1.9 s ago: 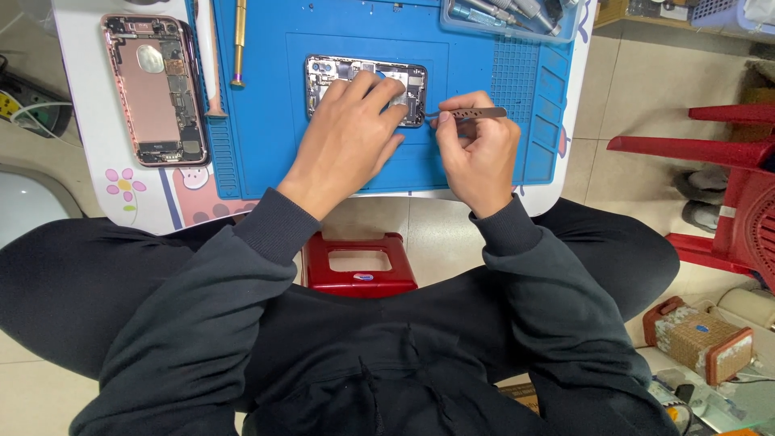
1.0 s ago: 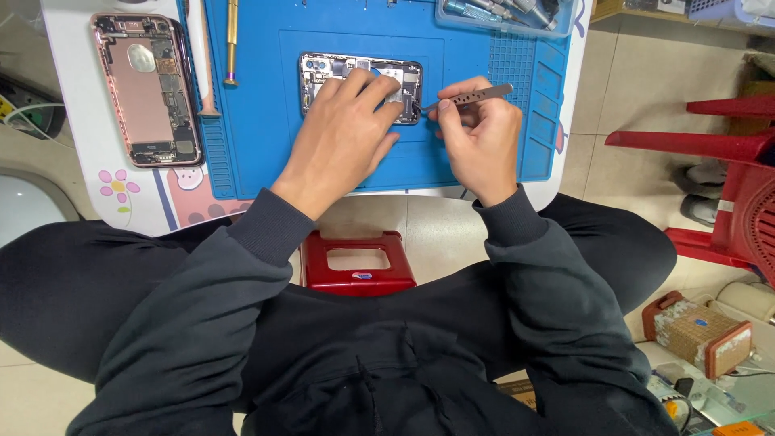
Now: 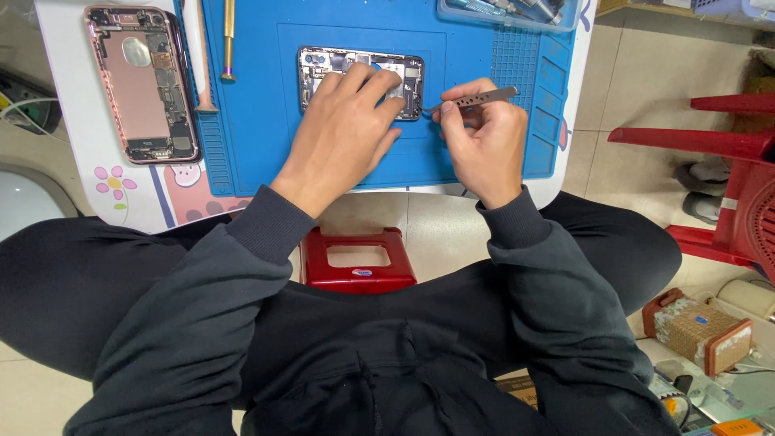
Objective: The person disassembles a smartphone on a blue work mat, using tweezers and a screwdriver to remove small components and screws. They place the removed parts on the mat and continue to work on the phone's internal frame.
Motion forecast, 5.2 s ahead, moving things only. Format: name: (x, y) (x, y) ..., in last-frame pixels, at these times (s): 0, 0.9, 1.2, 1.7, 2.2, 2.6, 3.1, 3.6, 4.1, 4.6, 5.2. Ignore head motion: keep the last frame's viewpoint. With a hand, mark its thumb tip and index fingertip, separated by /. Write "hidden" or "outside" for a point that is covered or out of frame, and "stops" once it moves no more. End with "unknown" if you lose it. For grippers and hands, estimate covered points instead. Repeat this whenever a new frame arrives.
curved metal tweezers: (475, 99) (473, 102) (473, 102) (473, 98) (471, 89) (477, 87) (482, 85) (485, 81) (477, 85) stops
left hand: (393, 129)/(395, 103) (407, 136)/(413, 102) (408, 140)/(412, 102) (411, 144)/(412, 103) (416, 153)/(416, 102) (416, 156)/(416, 103) (412, 141)/(408, 99) (400, 139)/(395, 106) (400, 140)/(403, 102) (414, 142)/(416, 102) (409, 135)/(416, 102)
right hand: (449, 102)/(443, 102) (447, 103)/(444, 103) (448, 104)/(443, 103) (447, 98)/(444, 99) (447, 93)/(441, 95) (452, 90)/(445, 88) (458, 87)/(450, 87) (459, 85)/(449, 84) (454, 89)/(444, 88) stops

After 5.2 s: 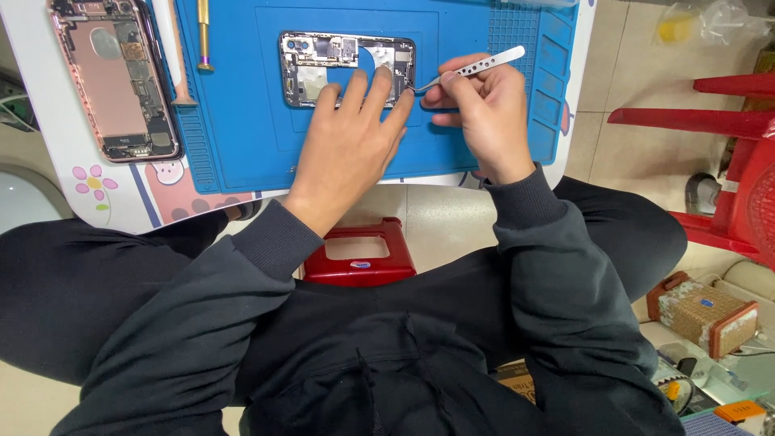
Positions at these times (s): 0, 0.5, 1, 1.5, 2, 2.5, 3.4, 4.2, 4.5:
curved metal tweezers: (472, 69) (472, 69) (474, 68) (489, 75) (535, 108) (530, 87) stops
small dark phone component: hidden hidden (410, 89) (407, 84) (413, 111) (430, 153) (427, 136) (422, 125) (423, 134)
left hand: (401, 122)/(406, 87) (396, 115)/(406, 86) (398, 116)/(394, 90) (406, 86)/(411, 73) (407, 115)/(407, 121) (422, 148)/(428, 156) (419, 134)/(423, 148) (408, 121)/(421, 139) (411, 127)/(422, 147)
right hand: (448, 74)/(438, 72) (445, 72)/(438, 73) (450, 71)/(441, 70) (461, 78)/(458, 73) (546, 107)/(529, 100) (501, 110)/(498, 110) (418, 144)/(428, 134) (419, 136)/(422, 127) (420, 144)/(423, 135)

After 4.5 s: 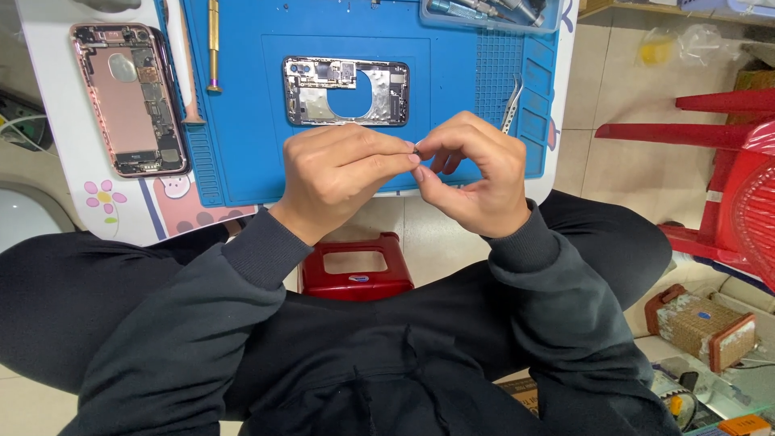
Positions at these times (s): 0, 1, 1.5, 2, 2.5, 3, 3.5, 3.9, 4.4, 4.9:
small dark phone component: (417, 151) (423, 112) (401, 107) (400, 107) (401, 105) (400, 105) hidden hidden hidden hidden
left hand: (405, 145)/(416, 163) (386, 131)/(385, 117) (386, 128)/(386, 114) (374, 120)/(389, 109) (375, 125)/(390, 109) (375, 120)/(390, 105) (380, 127)/(395, 100) (381, 133)/(393, 103) (396, 139)/(395, 104) (405, 153)/(398, 107)
right hand: (414, 161)/(417, 152) (428, 111)/(432, 109) (404, 107)/(408, 100) (404, 108)/(412, 104) (402, 107)/(406, 101) (402, 107)/(406, 103) (421, 92)/(415, 90) (411, 95)/(412, 100) (411, 96)/(414, 102) (439, 78)/(436, 82)

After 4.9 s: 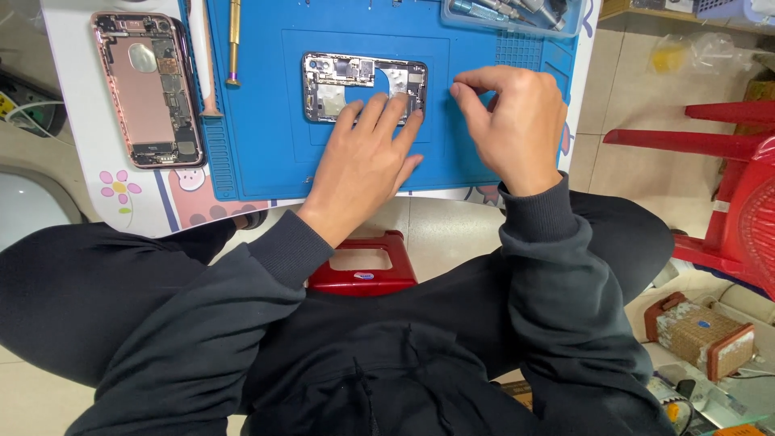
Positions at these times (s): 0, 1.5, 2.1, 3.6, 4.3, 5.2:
curved metal tweezers: hidden (527, 134) (431, 212) (293, 204) (448, 137) (535, 160)
left hand: (420, 155)/(415, 109) (410, 135)/(412, 103) (341, 69)/(338, 62) (336, 100)/(337, 89) (385, 118)/(380, 121) (406, 111)/(413, 114)
right hand: (459, 81)/(455, 85) (519, 133)/(512, 121) (450, 158)/(449, 152) (337, 163)/(336, 164) (464, 92)/(452, 107) (536, 129)/(524, 114)

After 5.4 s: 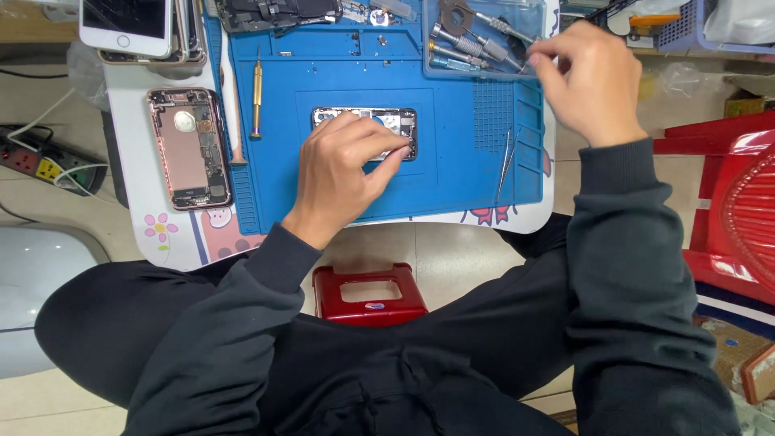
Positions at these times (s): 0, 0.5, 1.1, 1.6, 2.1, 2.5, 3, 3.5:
silver precision screwdriver: (504, 27) (494, 19) (541, 80) (502, 112) (507, 137) (497, 141) (495, 130) (501, 127)
left hand: (405, 145)/(404, 142) (403, 144)/(403, 140) (402, 149)/(409, 147) (412, 151)/(419, 151) (413, 154)/(417, 153) (414, 154)/(414, 155) (413, 152)/(415, 155) (427, 160)/(412, 133)
right hand: (538, 52)/(534, 56) (502, 26)/(509, 19) (513, 82)/(523, 68) (488, 112)/(487, 110) (472, 136)/(464, 139) (463, 141)/(458, 142) (473, 128)/(460, 135) (478, 123)/(468, 128)

